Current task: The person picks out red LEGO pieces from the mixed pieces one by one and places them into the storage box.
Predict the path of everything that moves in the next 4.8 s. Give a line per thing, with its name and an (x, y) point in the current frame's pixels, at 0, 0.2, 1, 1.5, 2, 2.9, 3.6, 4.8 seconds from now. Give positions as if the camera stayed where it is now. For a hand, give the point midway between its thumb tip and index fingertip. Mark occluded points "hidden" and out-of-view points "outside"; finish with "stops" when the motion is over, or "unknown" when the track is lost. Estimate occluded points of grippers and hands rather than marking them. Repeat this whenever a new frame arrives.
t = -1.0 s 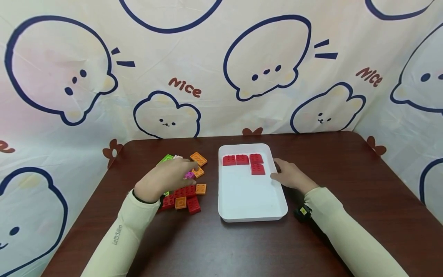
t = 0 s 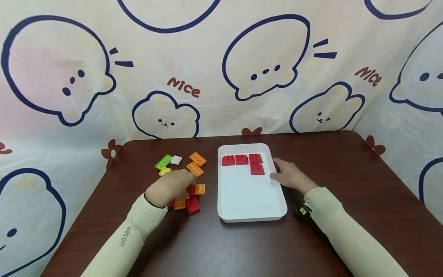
long red LEGO brick: (189, 189) (189, 187) (189, 181) (192, 172) (202, 164) (230, 153) (243, 150) (239, 167)

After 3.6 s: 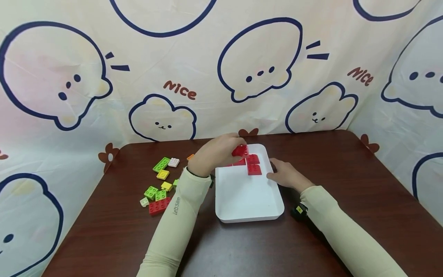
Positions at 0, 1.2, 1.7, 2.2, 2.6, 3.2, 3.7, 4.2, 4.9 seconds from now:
long red LEGO brick: (239, 151) (235, 168) (234, 171) stops
left hand: (238, 156) (233, 168) (232, 172) (231, 171) (232, 167) (224, 156) (221, 159) (211, 171) (205, 182)

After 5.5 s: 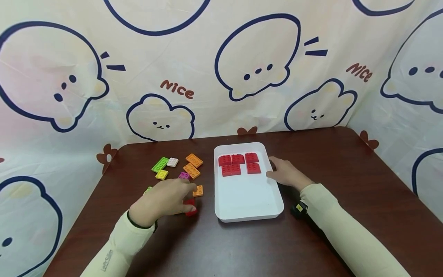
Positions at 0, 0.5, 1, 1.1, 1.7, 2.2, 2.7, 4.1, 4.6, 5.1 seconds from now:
square red LEGO brick: (191, 207) (191, 207) (192, 207) (192, 207) (192, 206) (200, 197) (211, 186) (243, 173) (251, 173) (259, 176)
left hand: (192, 202) (191, 211) (189, 214) (189, 214) (191, 211) (199, 202) (209, 191) (242, 177) (250, 177) (255, 177)

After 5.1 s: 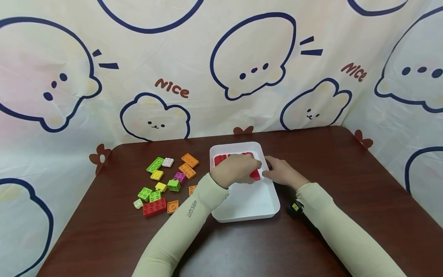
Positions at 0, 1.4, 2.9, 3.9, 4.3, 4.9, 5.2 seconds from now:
left hand: (251, 177) (253, 185) (215, 167) (169, 183) (163, 192) (157, 210) (157, 211)

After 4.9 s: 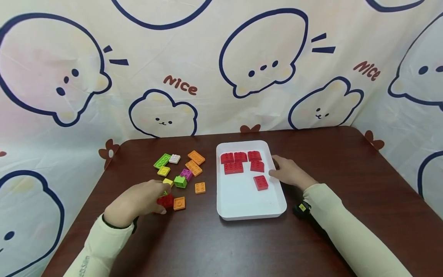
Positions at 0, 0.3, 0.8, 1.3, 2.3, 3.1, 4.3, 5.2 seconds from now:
long red LEGO brick: (164, 202) (165, 202) (166, 202) (167, 204) (168, 185) (191, 172) (227, 161) (243, 168)
left hand: (164, 206) (164, 207) (164, 207) (164, 208) (167, 190) (191, 176) (227, 166) (242, 172)

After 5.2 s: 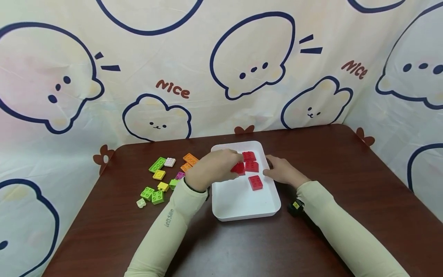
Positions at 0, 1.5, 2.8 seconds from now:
long red LEGO brick: (237, 168) (234, 181) (229, 183)
left hand: (236, 173) (232, 182) unknown

